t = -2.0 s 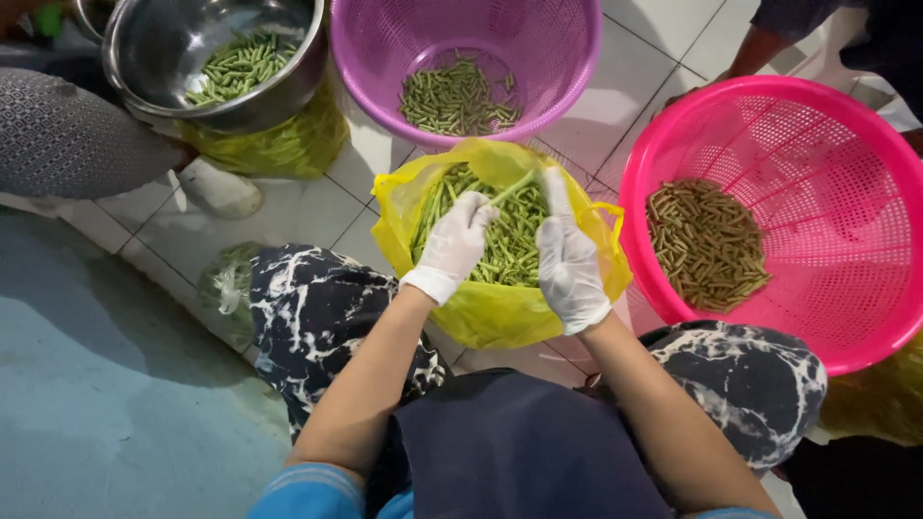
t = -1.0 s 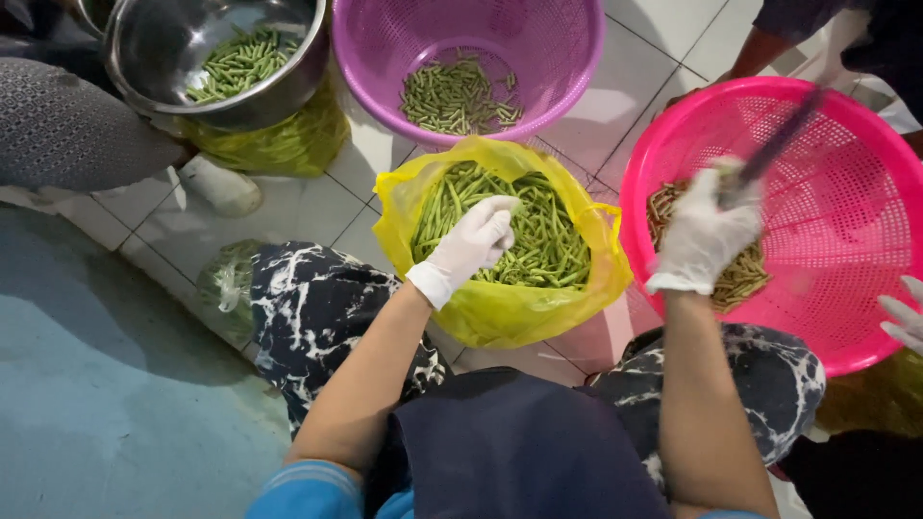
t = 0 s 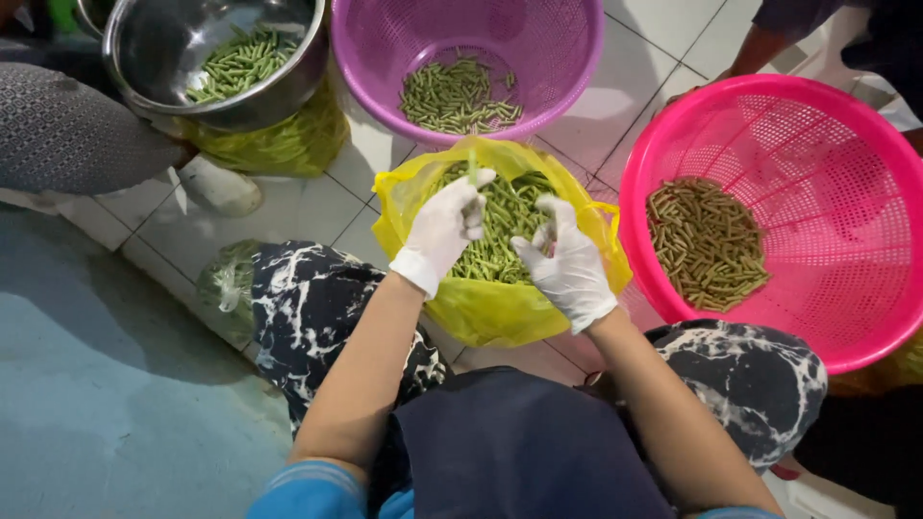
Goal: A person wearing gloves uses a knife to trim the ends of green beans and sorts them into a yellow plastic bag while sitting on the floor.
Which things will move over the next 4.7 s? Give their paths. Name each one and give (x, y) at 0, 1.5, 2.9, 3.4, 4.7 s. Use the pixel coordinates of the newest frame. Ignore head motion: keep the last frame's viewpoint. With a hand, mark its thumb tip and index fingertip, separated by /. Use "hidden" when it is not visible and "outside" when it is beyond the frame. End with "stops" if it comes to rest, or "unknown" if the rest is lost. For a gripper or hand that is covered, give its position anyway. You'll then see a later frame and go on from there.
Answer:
knife with pink handle: (549, 239) (797, 164) (573, 174) (551, 182) (572, 179)
green bean: hidden hidden (543, 221) (541, 209) (534, 202)
left hand: (477, 186)/(488, 170) (425, 211)/(432, 214) (531, 234)/(531, 226) (513, 223)/(532, 205) (524, 220)/(520, 216)
right hand: (519, 243)/(537, 207) (752, 173)/(778, 151) (562, 199)/(563, 171) (574, 191)/(550, 199) (569, 210)/(574, 162)

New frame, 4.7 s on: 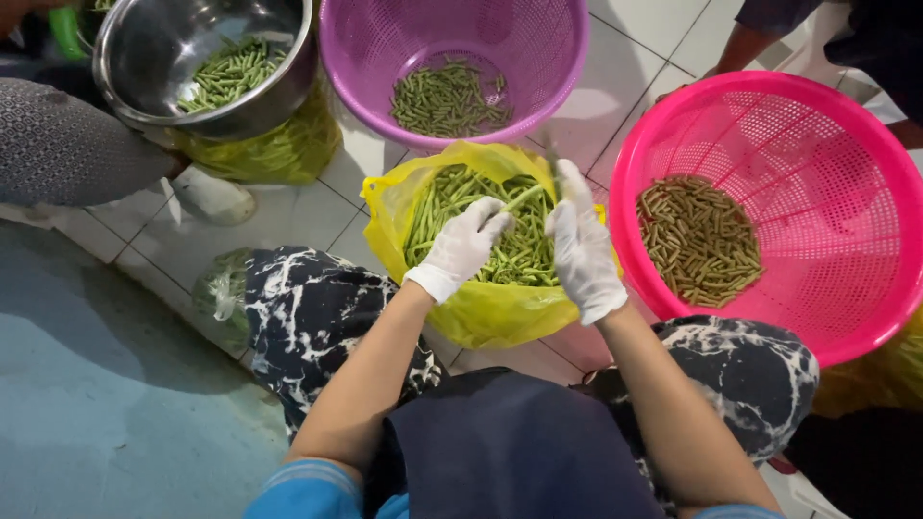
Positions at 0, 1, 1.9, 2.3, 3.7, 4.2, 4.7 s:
knife with pink handle: (555, 176) (721, 144) (679, 167) (584, 194) (489, 204) (533, 198) (580, 192)
green bean: (521, 200) hidden (533, 228) (528, 228) (498, 217) (502, 225) hidden
left hand: (512, 218)/(508, 215) (498, 218)/(516, 230) (533, 242)/(539, 245) (528, 238)/(537, 243) (490, 222)/(494, 216) (494, 222)/(500, 221) (489, 241)/(495, 236)
right hand: (554, 206)/(557, 158) (677, 163)/(678, 163) (636, 167)/(637, 169) (544, 227)/(560, 198) (511, 224)/(495, 197) (506, 243)/(499, 198) (541, 203)/(545, 199)

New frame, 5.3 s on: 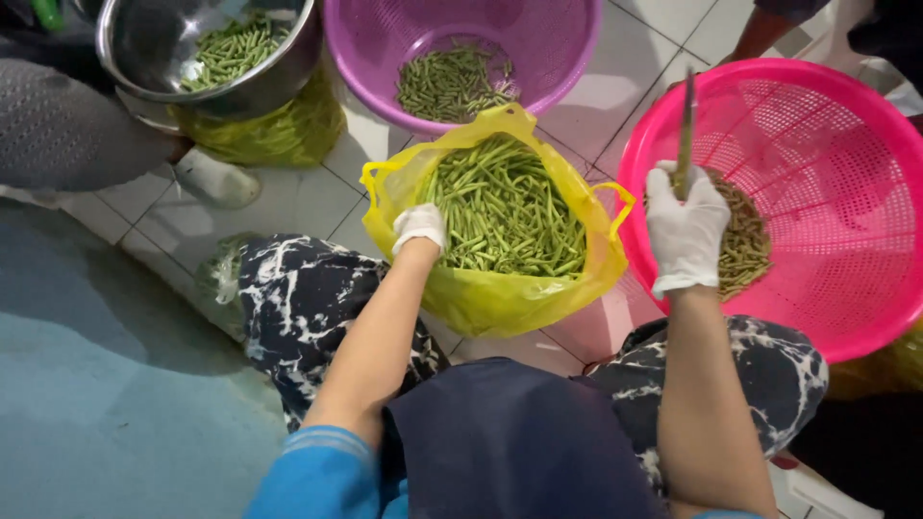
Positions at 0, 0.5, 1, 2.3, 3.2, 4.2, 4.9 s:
knife with pink handle: (684, 151) (637, 157) (611, 165) (587, 171) (525, 184) (560, 188) (505, 191)
left hand: (433, 230)/(432, 231) (454, 210)/(452, 206) (457, 183)/(455, 188) (523, 251)/(521, 213) (512, 228)/(519, 221) (533, 229)/(516, 206) (514, 216)/(514, 215)
right hand: (648, 174)/(655, 168) (615, 187)/(617, 179) (591, 192)/(590, 195) (550, 186)/(550, 181) (537, 205)/(515, 206) (533, 197)/(537, 198) (529, 216)/(513, 179)

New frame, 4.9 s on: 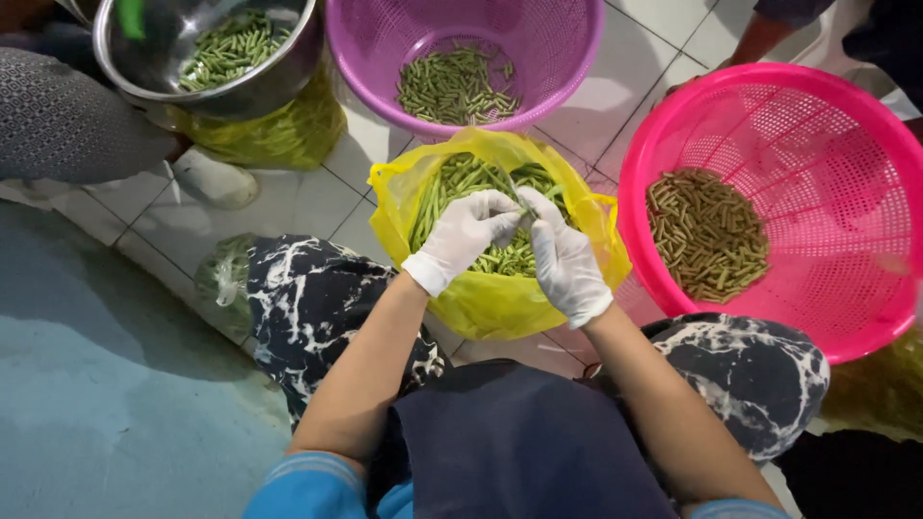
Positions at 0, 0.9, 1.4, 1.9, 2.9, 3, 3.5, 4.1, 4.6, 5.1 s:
knife with pink handle: (516, 195) (748, 138) (610, 179) (576, 181) (559, 215) (571, 210) (579, 185) (590, 176) (527, 187) (519, 205)
green bean: hidden hidden (496, 187) (527, 214) (486, 175) (444, 160) (534, 207) (543, 213) (526, 203) (522, 215)
left hand: (523, 219)/(523, 218) (442, 234)/(448, 239) (490, 216)/(478, 212) (535, 228)/(530, 212) (501, 172)/(505, 164) (449, 142)/(451, 146) (546, 220)/(529, 187) (533, 228)/(527, 239) (520, 212)/(519, 218) (519, 217)/(517, 217)
right hand: (541, 220)/(525, 183) (746, 160)/(751, 138) (591, 194)/(590, 180) (543, 193)/(542, 187) (576, 193)/(541, 217) (583, 194)/(556, 215) (544, 187)/(552, 178) (550, 202)/(564, 184) (548, 218)/(533, 172) (537, 219)/(517, 196)

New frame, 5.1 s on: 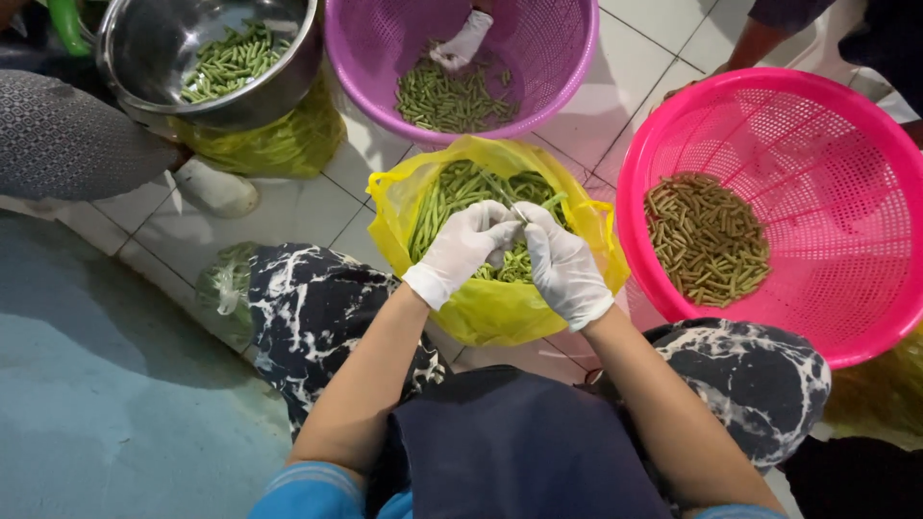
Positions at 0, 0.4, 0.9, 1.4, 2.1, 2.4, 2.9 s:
knife with pink handle: (516, 213) (538, 208) (762, 154) (642, 176) (601, 187) (581, 186) (547, 184)
green bean: hidden hidden hidden hidden (518, 199) (531, 217) (529, 212)
left hand: (517, 226)/(515, 225) (517, 229)/(517, 230) (443, 223)/(442, 225) (437, 247)/(436, 251) (517, 204)/(507, 188) (535, 230)/(532, 210) (528, 225)/(523, 206)
right hand: (534, 227)/(515, 205) (522, 249)/(521, 228) (725, 186)/(770, 153) (630, 205)/(625, 203) (566, 202)/(559, 194) (550, 216)/(545, 196) (559, 207)/(537, 198)

